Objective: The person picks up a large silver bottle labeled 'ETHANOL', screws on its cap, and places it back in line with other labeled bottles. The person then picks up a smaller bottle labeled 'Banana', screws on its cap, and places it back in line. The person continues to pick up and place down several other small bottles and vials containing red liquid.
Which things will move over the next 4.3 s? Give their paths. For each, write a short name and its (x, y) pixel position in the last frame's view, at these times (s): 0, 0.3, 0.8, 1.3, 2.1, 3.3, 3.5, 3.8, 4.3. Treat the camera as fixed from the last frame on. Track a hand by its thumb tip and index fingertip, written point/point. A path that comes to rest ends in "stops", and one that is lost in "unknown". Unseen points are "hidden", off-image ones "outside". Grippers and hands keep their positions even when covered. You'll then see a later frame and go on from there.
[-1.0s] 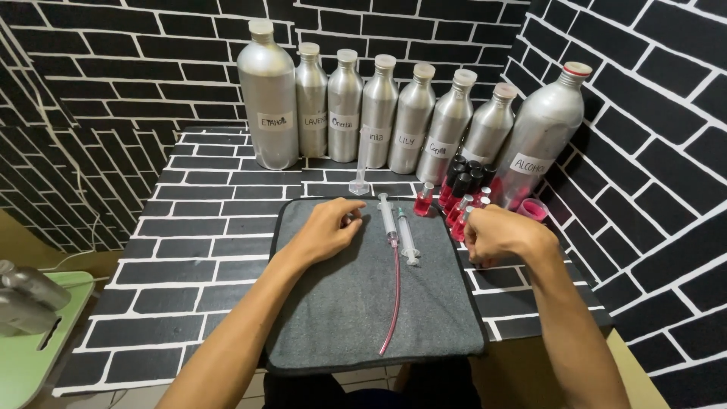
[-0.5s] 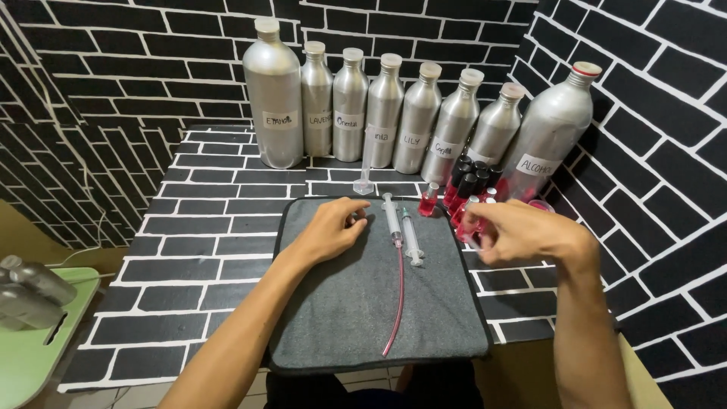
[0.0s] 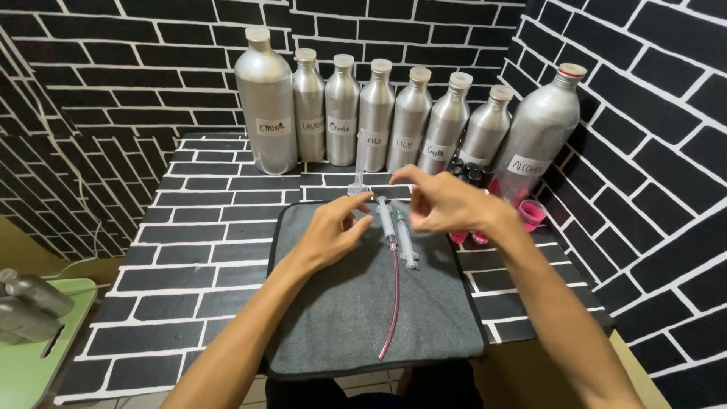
small glass vial of red liquid: (422, 205) (422, 206) (422, 207) (473, 246) (486, 239) stops
clear syringe with green needle hub: (406, 242) (406, 242) (406, 242) (406, 242) hidden (402, 219) (402, 219) (402, 218) (403, 211)
clear plastic needle cap: hidden hidden (357, 217) (362, 205) hidden hidden hidden hidden (350, 197)
left hand: (370, 221)/(373, 194) (379, 222)/(386, 213) (354, 223)/(351, 216) (354, 209)/(348, 216) (354, 212)/(356, 201) (354, 200)/(353, 184) stops
right hand: (419, 227)/(395, 190) (399, 237)/(392, 209) (425, 205)/(419, 201) (474, 242)/(465, 240) (393, 233)/(401, 218) (395, 227)/(396, 217) (397, 228)/(397, 215) (395, 229)/(394, 217) (404, 218)/(404, 208)

